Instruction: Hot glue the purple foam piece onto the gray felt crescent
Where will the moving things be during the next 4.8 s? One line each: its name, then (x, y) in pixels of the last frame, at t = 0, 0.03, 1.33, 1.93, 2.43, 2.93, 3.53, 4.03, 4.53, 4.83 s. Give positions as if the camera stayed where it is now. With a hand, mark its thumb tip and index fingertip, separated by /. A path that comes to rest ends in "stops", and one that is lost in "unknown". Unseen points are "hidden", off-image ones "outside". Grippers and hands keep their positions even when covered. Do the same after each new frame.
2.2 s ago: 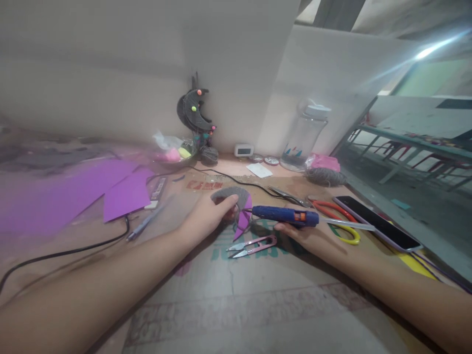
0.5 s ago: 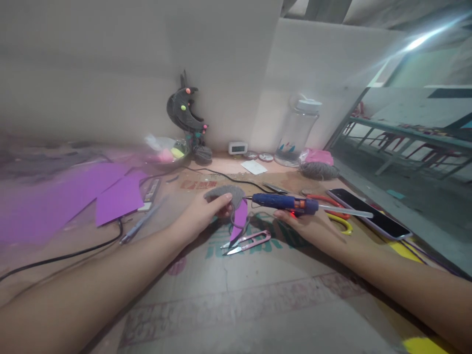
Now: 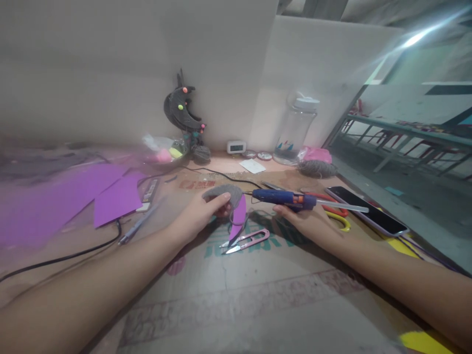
blue hot glue gun: (284, 199) (284, 199) (285, 201) (281, 203) (281, 204) (281, 202) (283, 193) (274, 154) (264, 154) (263, 156)
right hand: (272, 205)/(274, 206) (272, 204)/(275, 206) (275, 209)/(275, 208) (275, 211)/(279, 213) (272, 210)/(274, 210) (271, 207)/(276, 208) (276, 198)/(278, 204) (273, 164)/(274, 164) (265, 161)/(266, 162) (277, 164)/(278, 161)

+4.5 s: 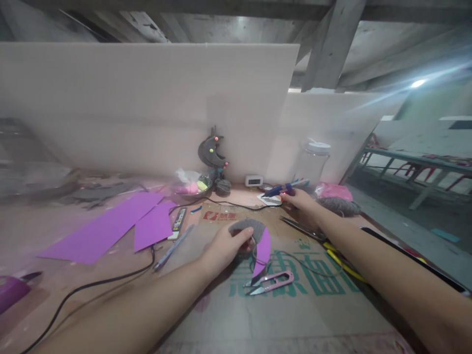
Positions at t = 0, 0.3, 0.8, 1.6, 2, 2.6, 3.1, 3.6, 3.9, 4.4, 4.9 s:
gray and purple crescent: (260, 233) (260, 234) (256, 231) (259, 236) (260, 235) (262, 239) (263, 241) (267, 248) (268, 250) (267, 247) (267, 251)
left hand: (259, 228)/(252, 238) (257, 229)/(251, 240) (252, 226)/(248, 236) (253, 232)/(248, 243) (253, 232)/(250, 242) (256, 234)/(250, 244) (258, 237)/(252, 246) (262, 246)/(255, 256) (263, 248)/(256, 258) (261, 243)/(254, 255) (262, 245)/(257, 249)
right hand: (282, 195)/(282, 196) (294, 200)/(295, 197) (271, 264)/(270, 254) (283, 235)/(279, 233) (275, 251)/(267, 227) (278, 243)/(281, 249) (279, 248)/(280, 250) (279, 244)/(280, 248) (279, 242)/(279, 247) (291, 228)/(290, 220) (274, 256)/(267, 242)

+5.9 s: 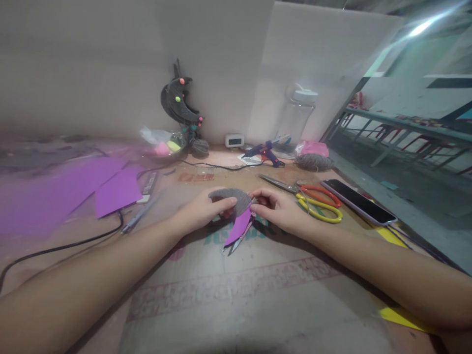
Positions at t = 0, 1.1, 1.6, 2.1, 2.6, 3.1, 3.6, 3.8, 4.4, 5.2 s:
gray and purple crescent: (243, 204) (240, 199) (240, 198) (243, 202) (242, 203) (242, 199) (239, 197) stops
pink thread snips: (240, 236) (240, 236) (240, 236) (240, 236) (240, 236) (240, 236) (240, 236) (240, 236) (240, 235) (273, 179)
left hand: (238, 200)/(234, 207) (235, 193)/(227, 206) (235, 195)/(230, 205) (237, 199)/(234, 203) (237, 200)/(231, 208) (239, 196)/(231, 209) (241, 205)/(244, 206) (241, 204)/(243, 207) (240, 200)/(239, 204) (238, 197)/(233, 209)
right hand: (250, 208)/(247, 202) (259, 192)/(262, 198) (257, 198)/(253, 179) (246, 212)/(242, 198) (247, 207)/(246, 208) (248, 202)/(250, 208) (256, 193)/(247, 199) (257, 193)/(251, 187) (247, 239)/(233, 234) (273, 184)/(264, 174)

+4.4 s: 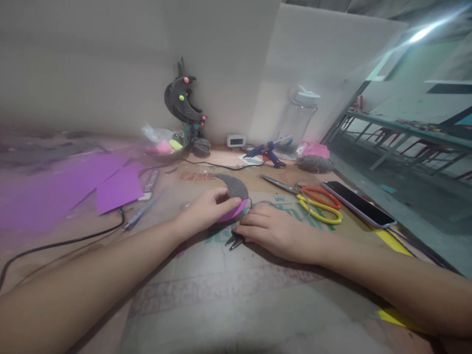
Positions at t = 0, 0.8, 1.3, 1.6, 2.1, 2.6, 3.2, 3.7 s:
pink thread snips: (242, 234) (276, 179) (263, 197) (261, 198) (260, 199) (264, 195) (260, 200) (261, 199)
right hand: (248, 239)/(234, 234) (275, 184)/(266, 175) (264, 199)/(254, 193) stops

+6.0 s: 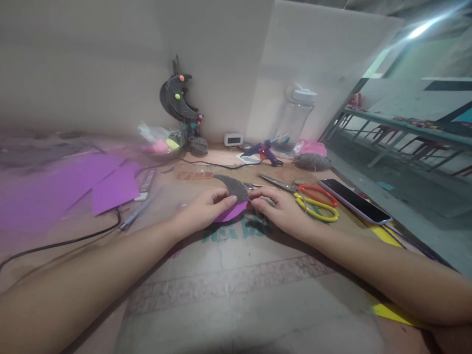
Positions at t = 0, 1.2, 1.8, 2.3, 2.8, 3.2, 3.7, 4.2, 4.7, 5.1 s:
blue hot glue gun: (260, 148) (260, 148) (261, 148) (283, 142) (279, 194) (274, 205) stops
right hand: (250, 202)/(248, 205) (289, 172)/(283, 177) (262, 159)/(265, 153) (274, 153)/(273, 157) (269, 202)/(274, 202) (264, 214)/(270, 210) stops

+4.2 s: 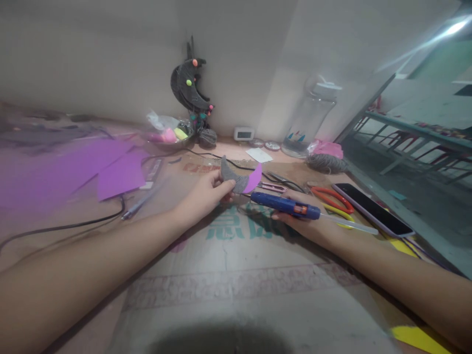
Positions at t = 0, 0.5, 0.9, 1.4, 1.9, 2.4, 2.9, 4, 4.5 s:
blue hot glue gun: (284, 206) (284, 206) (285, 205) (286, 204) (287, 204) (288, 201) (291, 198) (295, 190) (295, 144)
right hand: (272, 213)/(283, 214) (273, 213)/(283, 213) (273, 212)/(283, 213) (274, 211)/(280, 211) (275, 210)/(282, 211) (277, 207)/(281, 206) (279, 204)/(283, 203) (287, 195)/(292, 197) (292, 153)/(293, 154)

